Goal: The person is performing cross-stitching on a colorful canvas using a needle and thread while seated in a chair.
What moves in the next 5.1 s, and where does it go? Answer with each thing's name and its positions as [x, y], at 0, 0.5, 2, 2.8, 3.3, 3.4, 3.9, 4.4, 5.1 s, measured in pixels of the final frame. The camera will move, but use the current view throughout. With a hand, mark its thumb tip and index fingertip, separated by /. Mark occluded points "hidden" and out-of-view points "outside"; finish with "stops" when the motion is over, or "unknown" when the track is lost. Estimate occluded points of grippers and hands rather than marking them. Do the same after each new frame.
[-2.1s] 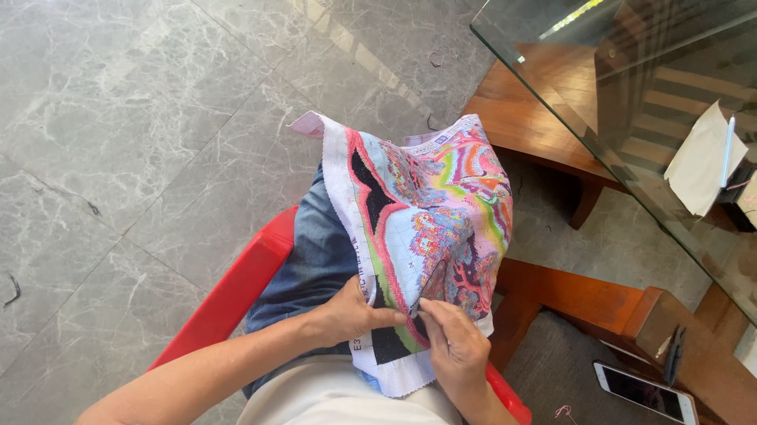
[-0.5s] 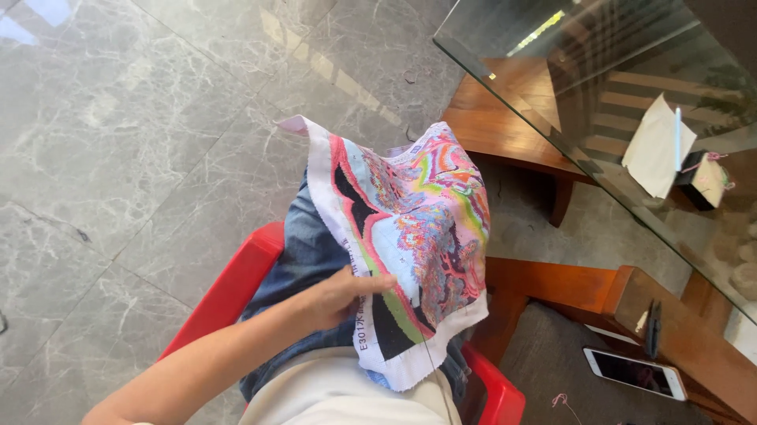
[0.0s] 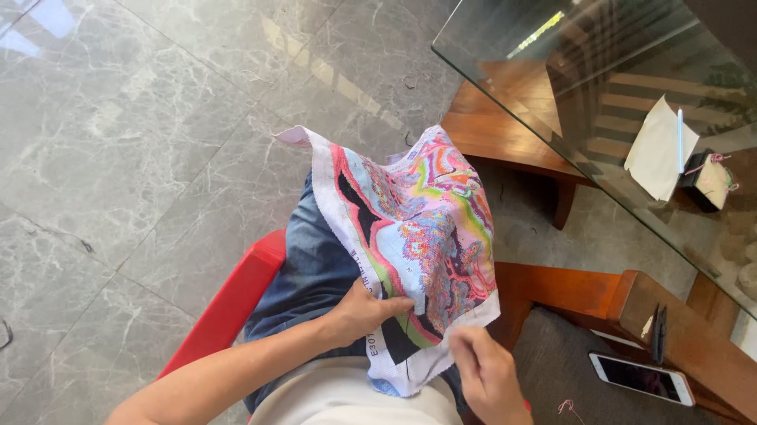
colorful cross-stitch canvas: [414, 242] [408, 213] [428, 220] [414, 213] [414, 213] [415, 214] [414, 213] [412, 213] [372, 203]
needle with dark thread: [450, 334] hidden [459, 302] [410, 287] [408, 288] [408, 289] [408, 287] [406, 286] hidden
left hand: [414, 300]/[413, 279] [394, 257]/[398, 229] [414, 300]/[408, 264] [401, 283]/[404, 262] [402, 283]/[404, 263] [403, 285]/[403, 262] [400, 283]/[402, 262] [401, 283]/[410, 266] [358, 274]/[348, 248]
right hand: [457, 349]/[453, 350] [481, 279]/[476, 283] [472, 308]/[466, 303] [421, 295]/[417, 283] [421, 297]/[415, 284] [423, 297]/[416, 284] [417, 294]/[415, 284] [414, 291]/[412, 283] [557, 327]/[571, 330]

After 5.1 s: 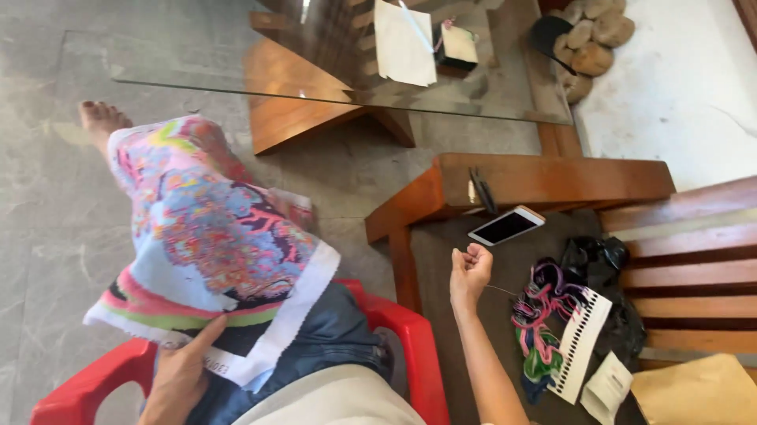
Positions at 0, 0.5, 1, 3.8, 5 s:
colorful cross-stitch canvas: [207, 242] [239, 212] [245, 208] [247, 227] [220, 233]
white smartphone: [506, 226] [527, 235] [531, 246] [526, 241] [526, 241]
left hand: [226, 320]/[210, 297] [240, 294]/[223, 269] [241, 293]/[223, 269] [253, 288]/[241, 262] [253, 310]/[246, 287]
right hand: [458, 250]/[471, 245] [493, 247]/[522, 237] [496, 252]/[528, 240] outside [238, 295]/[245, 295]

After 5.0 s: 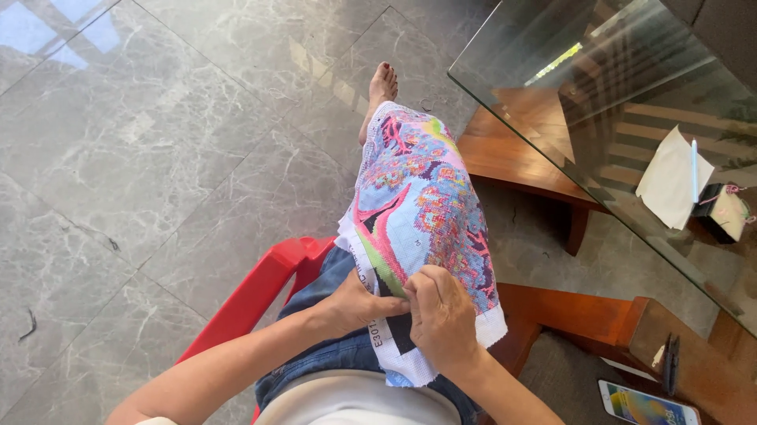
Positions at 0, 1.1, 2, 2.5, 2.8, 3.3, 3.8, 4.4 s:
needle with dark thread: hidden [478, 216] [414, 284] stops
left hand: [414, 304]/[414, 282] [413, 302]/[412, 275] [405, 286]/[412, 257] [404, 285]/[412, 257] [406, 286]/[414, 259] [407, 288]/[412, 262] [407, 288]/[410, 259] [407, 290]/[410, 266]
right hand: [410, 285]/[413, 288] [564, 188]/[557, 190] [427, 293]/[421, 280] stops

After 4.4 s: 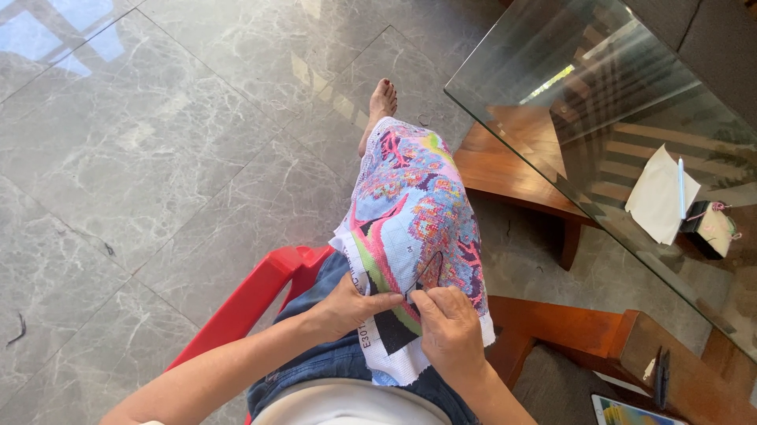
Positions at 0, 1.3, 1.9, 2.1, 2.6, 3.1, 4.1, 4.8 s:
colorful cross-stitch canvas: [414, 240] [412, 235] [412, 238] [411, 243] [415, 262] stops
needle with dark thread: [409, 295] [404, 292] [414, 298] [419, 305] hidden hidden [417, 331] [416, 332]
left hand: [403, 297]/[406, 274] [397, 290]/[403, 272] [401, 307]/[410, 277] [408, 321]/[414, 280] [418, 352]/[424, 311] [407, 341]/[415, 302] [405, 340]/[411, 313] [408, 341]/[414, 315]
right hand: [422, 300]/[414, 293] [411, 298]/[407, 288] [417, 304]/[416, 293] [422, 317]/[424, 302] [421, 364]/[420, 358] unknown

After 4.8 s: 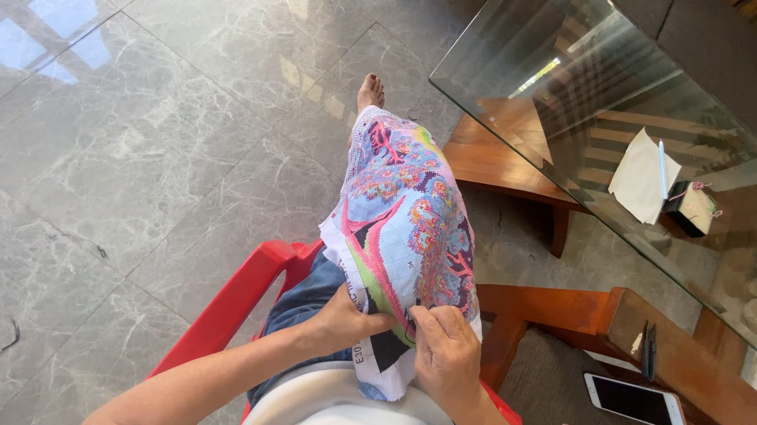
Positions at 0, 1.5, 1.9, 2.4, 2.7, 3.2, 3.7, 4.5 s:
needle with dark thread: [409, 311] hidden [422, 282] [449, 268] [411, 306] [408, 305] [409, 307] [420, 312]
left hand: [402, 319]/[406, 295] [410, 322]/[411, 291] [400, 325]/[407, 284] [401, 312]/[403, 272] [403, 312]/[405, 271] [402, 312]/[404, 273] stops
right hand: [423, 318]/[414, 309] [404, 320]/[413, 302] [441, 260]/[437, 268] [468, 273]/[466, 271] [420, 319]/[418, 305] [417, 316]/[415, 302] [420, 316]/[415, 303] [429, 318]/[429, 315]

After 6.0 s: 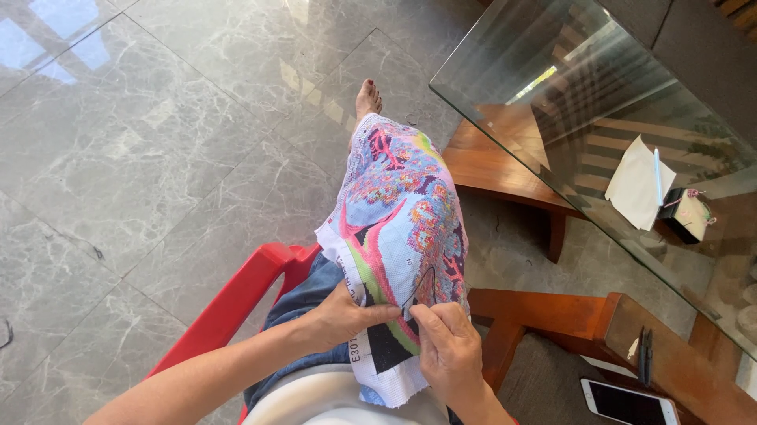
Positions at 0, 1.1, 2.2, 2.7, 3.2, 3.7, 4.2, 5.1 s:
needle with dark thread: [409, 308] [408, 309] [402, 323] [425, 366] [449, 414] [414, 326] [410, 318] [408, 318]
left hand: [401, 310]/[404, 278] [402, 310]/[406, 277] [402, 327]/[412, 288] [402, 333]/[414, 293] [408, 322]/[413, 280] [404, 322]/[408, 286] [403, 324]/[405, 284] [403, 317]/[408, 296]
right hand: [421, 319]/[414, 308] [422, 314]/[415, 307] [402, 332]/[408, 315] [429, 386]/[447, 384] outside [428, 335]/[423, 324] [419, 329]/[418, 313] [416, 326]/[415, 319]

